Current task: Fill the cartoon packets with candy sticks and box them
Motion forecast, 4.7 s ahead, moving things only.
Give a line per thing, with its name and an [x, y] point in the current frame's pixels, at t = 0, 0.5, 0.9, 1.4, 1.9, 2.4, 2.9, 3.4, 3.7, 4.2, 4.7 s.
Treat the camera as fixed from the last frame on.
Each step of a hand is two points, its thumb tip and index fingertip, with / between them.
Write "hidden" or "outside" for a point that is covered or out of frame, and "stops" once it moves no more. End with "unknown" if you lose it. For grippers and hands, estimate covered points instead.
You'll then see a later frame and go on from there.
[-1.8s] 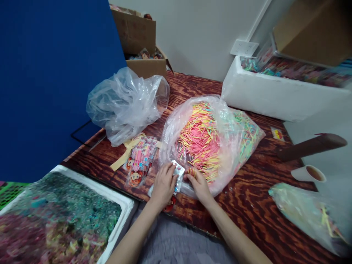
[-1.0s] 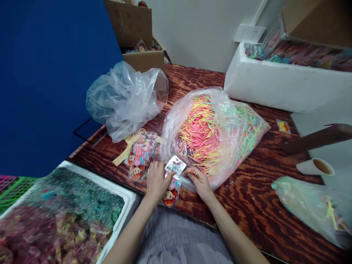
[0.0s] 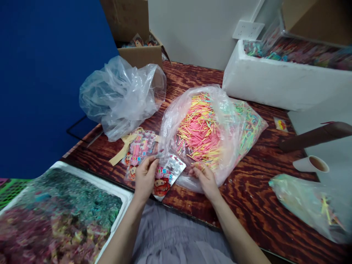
cartoon packet: [165, 175] [164, 175] [167, 173] [171, 172] [172, 176] [166, 175] [157, 177] [139, 152] [139, 153] [140, 151] [142, 165]
bunch of candy sticks: [196, 168] [195, 164] [194, 161] [194, 156] [185, 159] [173, 170] [159, 177] [143, 154] [143, 155] stops
bunch of candy sticks: hidden hidden hidden hidden hidden hidden hidden hidden hidden [188, 138] [191, 162]
left hand: [156, 160]/[158, 158] [164, 167]/[164, 168] [165, 167]/[168, 169] [174, 173]/[178, 173] [175, 174]/[179, 174] [169, 171]/[173, 168] [158, 169]/[161, 166] [142, 153]/[137, 145] [141, 153]/[137, 145] [141, 153]/[135, 144] [181, 166]/[181, 150]
right hand: [195, 166]/[192, 166] [202, 166]/[198, 165] [201, 158]/[198, 160] [195, 147]/[191, 149] [181, 153]/[177, 158] [179, 163]/[175, 161] [171, 160]/[164, 161] [180, 131]/[179, 132] [182, 129]/[181, 129] [185, 137]/[189, 142] [189, 164]/[188, 165]

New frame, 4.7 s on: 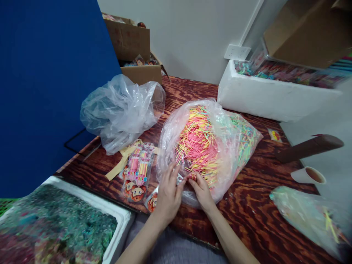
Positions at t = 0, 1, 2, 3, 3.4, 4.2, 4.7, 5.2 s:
cartoon packet: [158, 195] [169, 190] [167, 191] [170, 190] [167, 189] [135, 170] [137, 169] [139, 168]
bunch of candy sticks: [191, 176] [194, 182] [194, 181] [190, 171] [172, 186] [139, 173] [141, 173] [143, 172]
left hand: [181, 181]/[180, 165] [165, 179]/[166, 181] [166, 180]/[170, 181] [173, 185]/[179, 185] [169, 184]/[173, 183] [142, 171]/[142, 169] stops
right hand: [189, 178]/[187, 179] [190, 182]/[186, 183] [190, 181]/[187, 182] [188, 168]/[188, 169] [178, 180]/[174, 178] [179, 156]/[173, 149] [175, 155]/[173, 154] [178, 158]/[178, 158]

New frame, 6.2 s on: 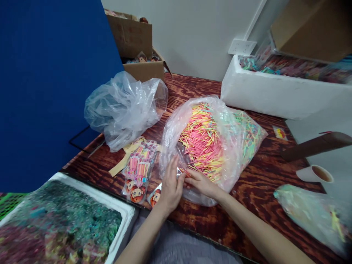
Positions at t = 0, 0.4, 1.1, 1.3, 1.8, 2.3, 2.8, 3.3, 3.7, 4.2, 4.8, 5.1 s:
cartoon packet: [162, 191] [162, 191] [162, 191] [162, 191] [172, 186] [171, 186] [167, 185] [167, 185] [170, 186] [169, 184] [168, 185] [171, 187]
bunch of candy sticks: [187, 175] [194, 180] [193, 184] [193, 185] [194, 186] [194, 187] [193, 185] [188, 192] [189, 196] [196, 167] [190, 175] [180, 189]
left hand: [182, 174]/[182, 159] [177, 179]/[179, 171] [197, 196]/[201, 178] [174, 181]/[171, 168] [172, 179]/[168, 176] [169, 175]/[170, 177] [166, 171]/[166, 175] [165, 178]/[163, 176] [170, 179]/[170, 186] [181, 186]/[182, 194] [180, 187]/[185, 190] [175, 186]/[180, 182]
right hand: [183, 178]/[184, 181] [192, 181]/[189, 180] [192, 186]/[186, 181] [192, 184]/[188, 188] [192, 185]/[188, 189] [192, 186]/[187, 189] [192, 185]/[187, 189] [193, 192]/[184, 192] [192, 196]/[183, 193] [199, 162]/[197, 161] [185, 179]/[182, 176] [185, 182]/[179, 184]

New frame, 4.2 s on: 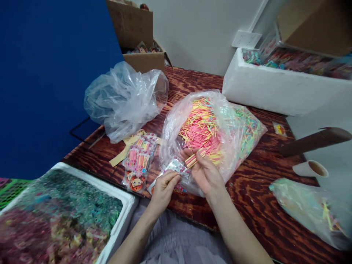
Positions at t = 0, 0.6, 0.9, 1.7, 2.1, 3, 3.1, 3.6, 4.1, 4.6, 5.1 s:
cartoon packet: [168, 175] [166, 176] [167, 177] [137, 156] [138, 155] [139, 168] stops
bunch of candy sticks: [194, 159] [188, 167] [178, 180] hidden hidden [141, 163] stops
bunch of candy sticks: hidden hidden hidden hidden hidden hidden hidden [197, 145] [193, 161] [192, 160] [191, 159]
left hand: [179, 176]/[180, 183] [179, 177]/[183, 180] [173, 175]/[178, 172] [139, 154]/[140, 152] [140, 153]/[140, 150] [169, 142]/[168, 133] [169, 142]/[168, 133] [176, 137]/[177, 128] [168, 165]/[170, 156] [168, 173]/[168, 163] [168, 169]/[168, 160]
right hand: [197, 152]/[195, 152] [183, 168]/[180, 165] [183, 171]/[177, 172] [182, 133]/[183, 127] [182, 131]/[181, 131] [182, 130]/[180, 131] [184, 126]/[183, 128] [194, 141]/[194, 143] [189, 160]/[188, 158] [177, 155]/[174, 151] [186, 154]/[187, 153]

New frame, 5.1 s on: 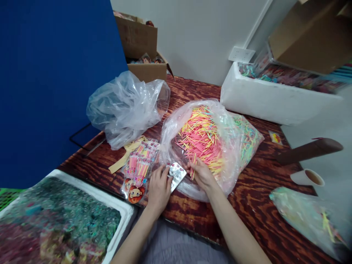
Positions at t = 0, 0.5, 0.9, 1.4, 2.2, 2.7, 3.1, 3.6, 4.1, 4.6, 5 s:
bunch of candy sticks: [193, 167] [196, 179] [197, 181] [196, 183] [200, 180] [201, 177] [202, 174] [204, 171] [196, 176] [201, 172] [192, 166]
left hand: [170, 177]/[170, 168] [168, 183]/[164, 171] [166, 179]/[159, 168] [165, 174]/[165, 180] [164, 171]/[163, 178] [161, 175]/[161, 179] [166, 176]/[165, 181] [166, 176]/[167, 179] [170, 178]/[171, 180] [176, 182]/[179, 183] [178, 184]/[182, 187]
right hand: [188, 162]/[190, 161] [193, 179]/[190, 179] [193, 180]/[188, 182] [194, 182]/[188, 182] [198, 178]/[194, 179] [205, 177]/[201, 176] [203, 176]/[201, 175] [201, 167]/[203, 170] [193, 175]/[193, 176] [205, 167]/[202, 169] [197, 156]/[194, 158]

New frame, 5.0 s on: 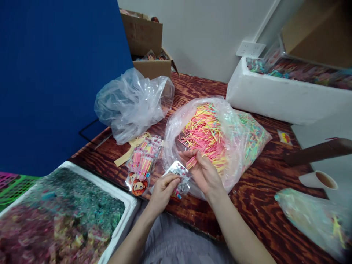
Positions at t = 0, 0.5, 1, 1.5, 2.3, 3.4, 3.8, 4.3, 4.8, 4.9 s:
cartoon packet: [172, 178] [175, 180] [173, 179] [173, 180] [142, 164] hidden hidden hidden hidden hidden
bunch of candy sticks: [193, 161] [188, 165] [194, 173] [179, 182] [144, 165] hidden hidden hidden hidden hidden
stack of filled cartoon packets: [142, 164] [142, 164] [142, 164] [142, 164] [142, 164] [141, 159] [136, 160] [137, 167] [88, 201] [45, 238]
left hand: [179, 179]/[183, 182] [179, 180]/[182, 182] [179, 179]/[181, 179] [176, 178]/[178, 175] [143, 163]/[141, 162] [153, 172]/[136, 154] [151, 173]/[125, 151] [155, 178]/[124, 160] [127, 198]/[76, 173] [101, 225]/[35, 201]
right hand: [198, 151]/[195, 154] [186, 157]/[183, 164] [195, 168]/[191, 171] [187, 176]/[182, 166] [189, 166]/[186, 165] [147, 140]/[146, 141] [144, 144]/[139, 145] [146, 150]/[140, 156] [108, 171]/[99, 165] [79, 185]/[73, 185]

